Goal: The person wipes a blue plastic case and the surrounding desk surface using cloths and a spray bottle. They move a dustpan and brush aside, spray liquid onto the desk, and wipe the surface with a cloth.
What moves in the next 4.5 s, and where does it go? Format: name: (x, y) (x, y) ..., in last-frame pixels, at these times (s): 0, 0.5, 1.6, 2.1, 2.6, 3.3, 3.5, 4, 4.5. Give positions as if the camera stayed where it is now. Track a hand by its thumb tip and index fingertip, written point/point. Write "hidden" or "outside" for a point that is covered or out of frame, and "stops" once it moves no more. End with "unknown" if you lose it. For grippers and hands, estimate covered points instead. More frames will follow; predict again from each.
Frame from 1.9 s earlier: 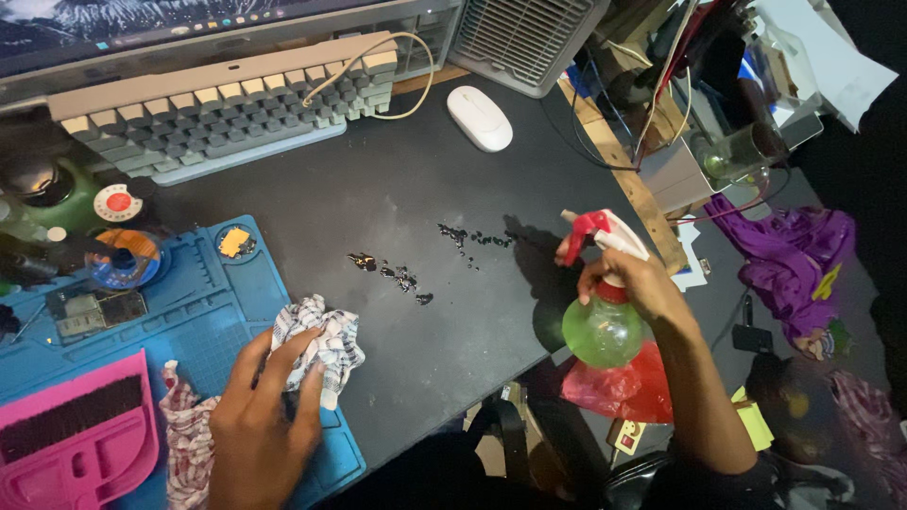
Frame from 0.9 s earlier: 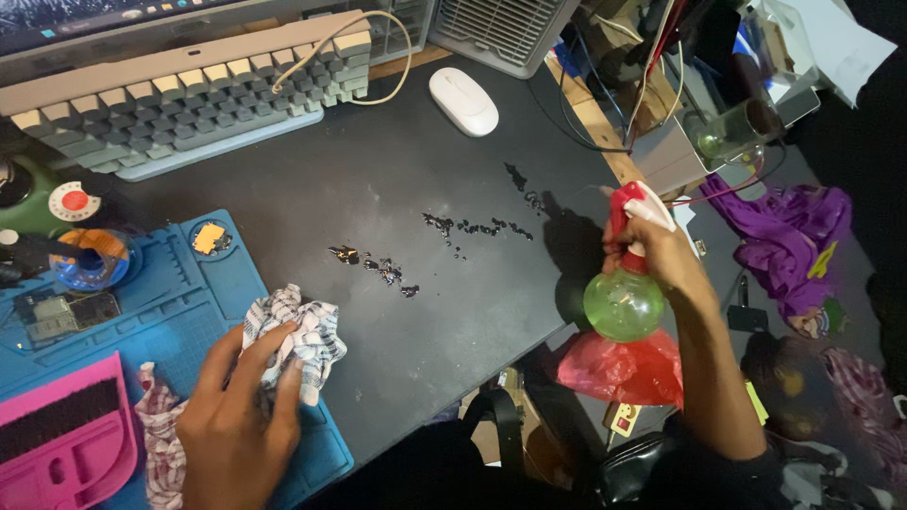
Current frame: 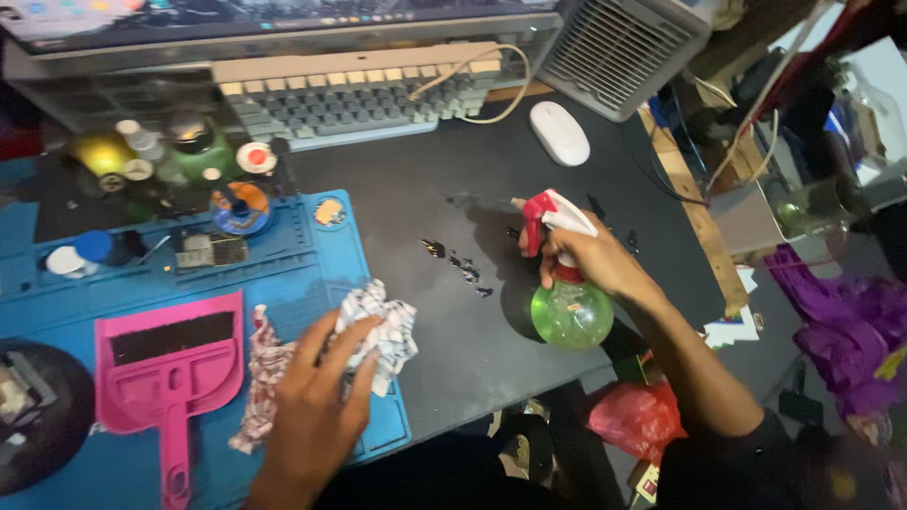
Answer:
green spray bottle with red and white trigger: (570, 293) (537, 286) (611, 422) (670, 440) (772, 296) (745, 273) stops
white cloth with dark checks: (377, 330) (379, 341) (362, 348) (412, 350) (434, 341) (438, 338) (444, 341) (411, 340) (343, 377)
left hand: (373, 359)/(373, 319) (377, 375)/(376, 329) (361, 380)/(358, 338) (403, 377)/(406, 335) (429, 364)/(431, 324) (434, 362)/(435, 322) (434, 377)/(443, 328) (402, 392)/(375, 303) (340, 390)/(319, 308)
right hand: (550, 246)/(521, 228) (515, 236)/(498, 235) (587, 373)/(552, 357) (653, 384)/(617, 346) (823, 267)/(818, 239) outside (742, 355)/(737, 324) (453, 348)/(447, 299) (406, 400)/(394, 406)

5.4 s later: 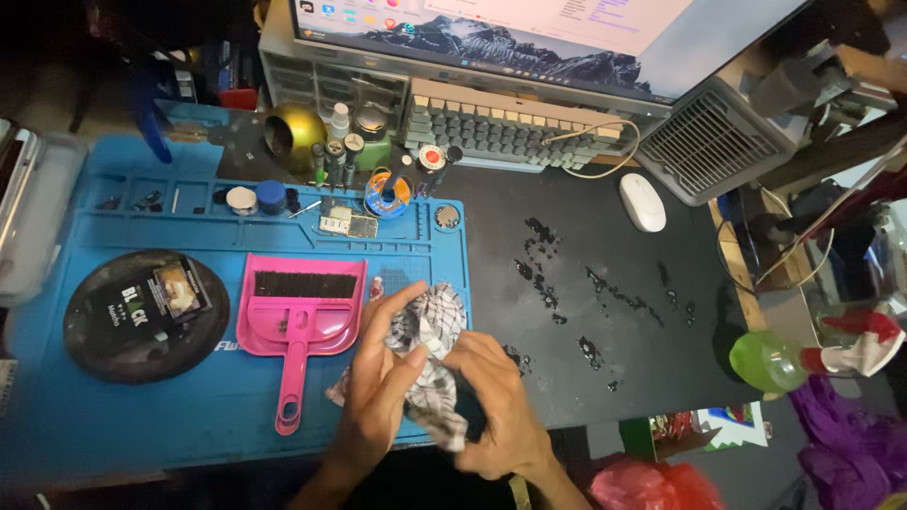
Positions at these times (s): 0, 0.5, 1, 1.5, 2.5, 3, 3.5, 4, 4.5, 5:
white cloth with dark checks: (428, 354) (445, 341) (459, 352) (479, 359) (619, 355) (536, 367) (537, 355) (522, 354) (571, 365) (523, 320)
left hand: (415, 350)/(414, 285) (419, 345)/(430, 296) (427, 360)/(419, 312) (463, 380)/(450, 315) (480, 377)/(476, 348) (471, 390)/(471, 353) (470, 404)/(474, 345) (471, 403)/(473, 348) (470, 408)/(469, 357) (488, 448)/(469, 355)
right hand: (455, 458)/(432, 350) (445, 389)/(444, 348) (506, 381)/(483, 335) (540, 384)/(526, 310) (610, 360)/(639, 342) (485, 434)/(521, 356) (507, 393)/(512, 338) (503, 407)/(488, 351) (550, 403)/(542, 352) (504, 356)/(492, 306)

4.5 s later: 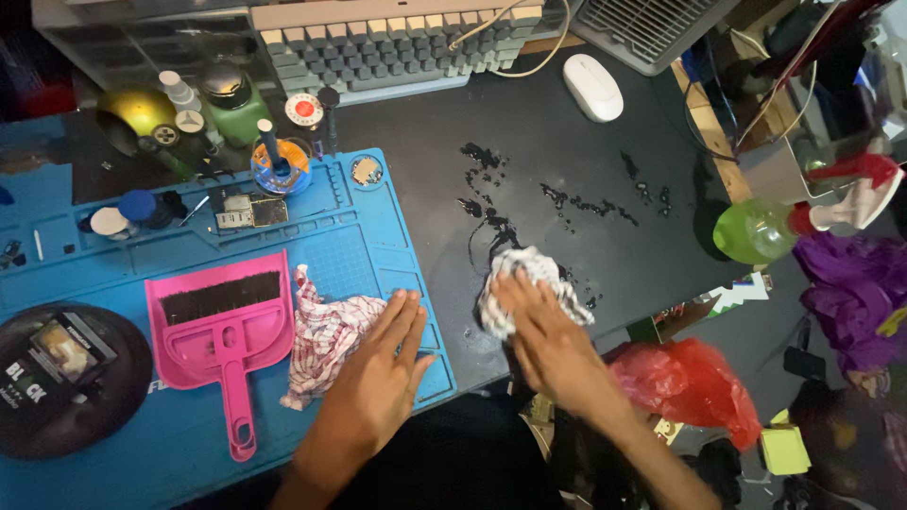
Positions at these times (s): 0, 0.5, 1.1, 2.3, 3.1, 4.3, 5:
white cloth with dark checks: (530, 290) (469, 257) (494, 278) (472, 242) (462, 191) (426, 162) (461, 137)
left hand: (433, 364)/(419, 312) (462, 396)/(420, 309) (390, 378)/(377, 369) (353, 380)/(342, 376) (384, 397)/(367, 386) (425, 374)/(400, 366) (419, 374)/(399, 372)
right hand: (518, 333)/(496, 286) (458, 300)/(428, 253) (494, 326)/(461, 274) (484, 289)/(429, 245) (464, 231)/(427, 191) (433, 199)/(386, 168) (462, 173)/(430, 136)

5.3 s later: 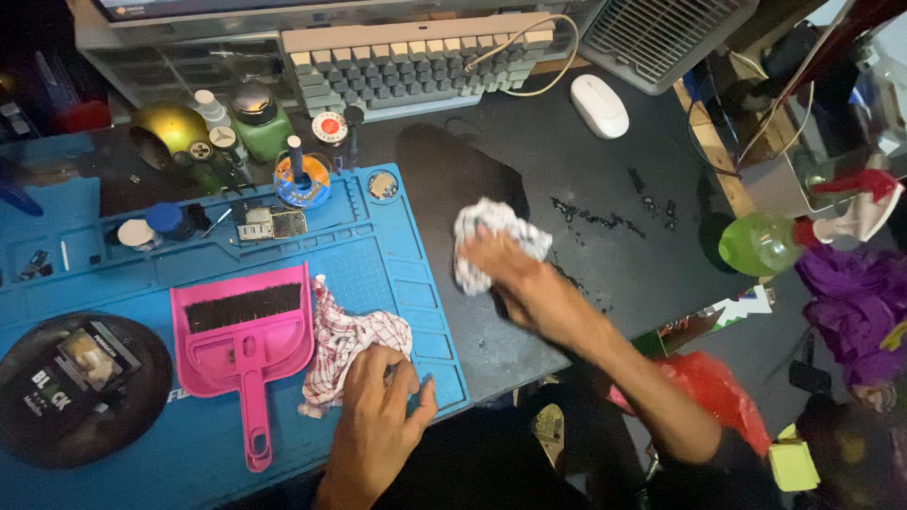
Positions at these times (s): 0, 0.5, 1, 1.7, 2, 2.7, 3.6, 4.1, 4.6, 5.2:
white cloth with dark checks: (497, 244) (505, 189) (419, 133) (477, 131) (502, 205) (532, 375) (477, 158) (527, 138) (577, 296) (592, 297)
left hand: (432, 388)/(412, 386) (431, 384)/(413, 373) (430, 385)/(413, 371) (439, 380)/(425, 349) (449, 381)/(440, 349) (468, 373)/(451, 335) (509, 415)/(479, 339) (511, 411)/(480, 340) (517, 401)/(484, 336) (524, 399)/(488, 340)
right hand: (515, 291)/(463, 251) (511, 219)/(479, 191) (392, 146)/(388, 133) (482, 158)/(458, 125) (501, 238)/(471, 211) (548, 427)/(505, 390) (495, 184)/(464, 154) (529, 158)/(513, 129) (581, 336)/(552, 301) (600, 321)/(571, 294)

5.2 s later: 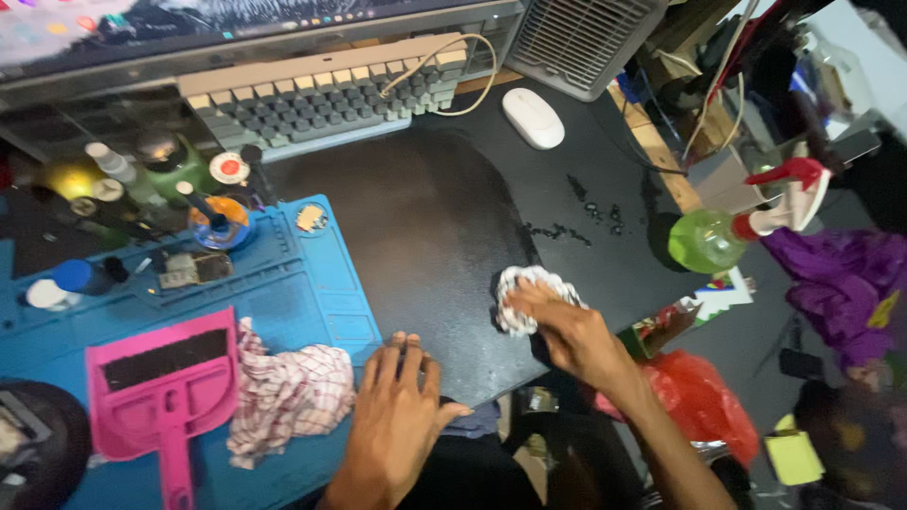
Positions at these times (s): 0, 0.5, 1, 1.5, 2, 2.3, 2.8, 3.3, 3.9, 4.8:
white cloth with dark checks: (533, 299) (502, 362) (499, 282) (525, 325) (445, 183) (434, 139) (473, 187) (484, 184) (484, 184) (444, 122)
grey and cream keyboard: (326, 95) (326, 95) (326, 95) (326, 95) (326, 95) (326, 95) (326, 95) (329, 102) (347, 88) (344, 84)
cream keyboard cable: (495, 62) (495, 62) (495, 62) (495, 62) (495, 62) (495, 62) (495, 62) (495, 62) (521, 71) (527, 75)
left hand: (469, 411)/(431, 356) (465, 418)/(430, 351) (466, 419)/(432, 351) (466, 429)/(425, 357) (466, 429)/(427, 351) (464, 430)/(424, 354) (399, 337)/(366, 276) (447, 107)/(414, 47) (466, 81)/(420, 39) (471, 96)/(424, 41)
right hand: (546, 322)/(510, 299) (523, 395)/(474, 378) (511, 311)/(466, 285) (553, 348)/(495, 331) (461, 206)/(427, 179) (444, 157)/(423, 131) (473, 210)/(446, 184) (484, 211)/(459, 187) (482, 209)/(457, 187) (463, 136)/(449, 115)

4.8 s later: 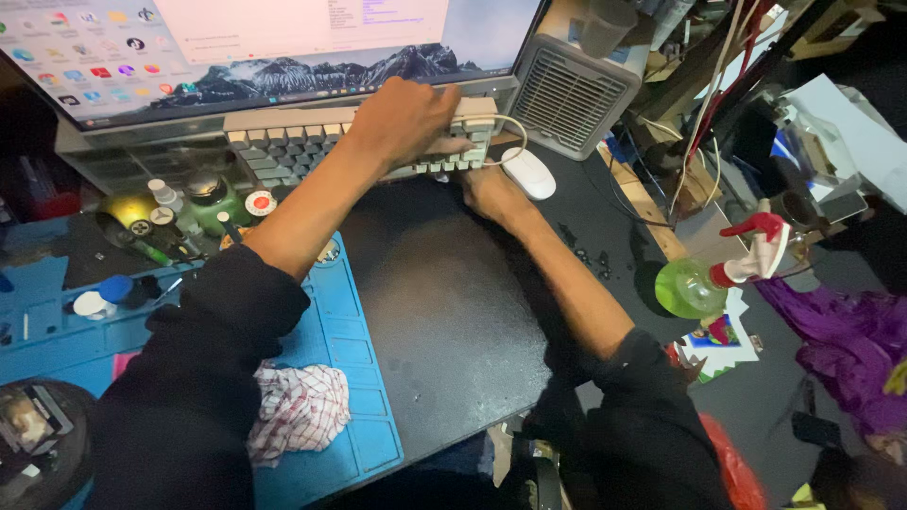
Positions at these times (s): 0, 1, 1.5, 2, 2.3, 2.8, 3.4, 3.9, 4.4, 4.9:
white cloth with dark checks: (451, 174) (508, 334) (510, 341) (510, 347) (511, 346) (510, 346) (513, 344) (513, 345) (548, 353) (533, 299)
grey and cream keyboard: (361, 142) (343, 151) (346, 153) (349, 151) (348, 153) (337, 157) (341, 155) (342, 146) stops
cream keyboard cable: (523, 137) (501, 157) (502, 155) (500, 153) (496, 150) (486, 152) (486, 154) (500, 183) stops
left hand: (472, 154)/(433, 108) (450, 161)/(417, 120) (454, 150)/(423, 109) (459, 150)/(427, 108) (453, 148)/(409, 115) (445, 142)/(395, 127) (445, 150)/(404, 114) (488, 303)/(486, 258) (475, 331)/(468, 283) (476, 345)/(459, 287)
right hand: (468, 187)/(455, 168) (520, 370)/(484, 345) (527, 378)/(484, 353) (522, 385)/(485, 360) (523, 386)/(486, 359) (519, 384)/(485, 356) (520, 383)/(484, 354) (522, 383)/(484, 349) (556, 392)/(521, 348) (536, 333)/(500, 291)

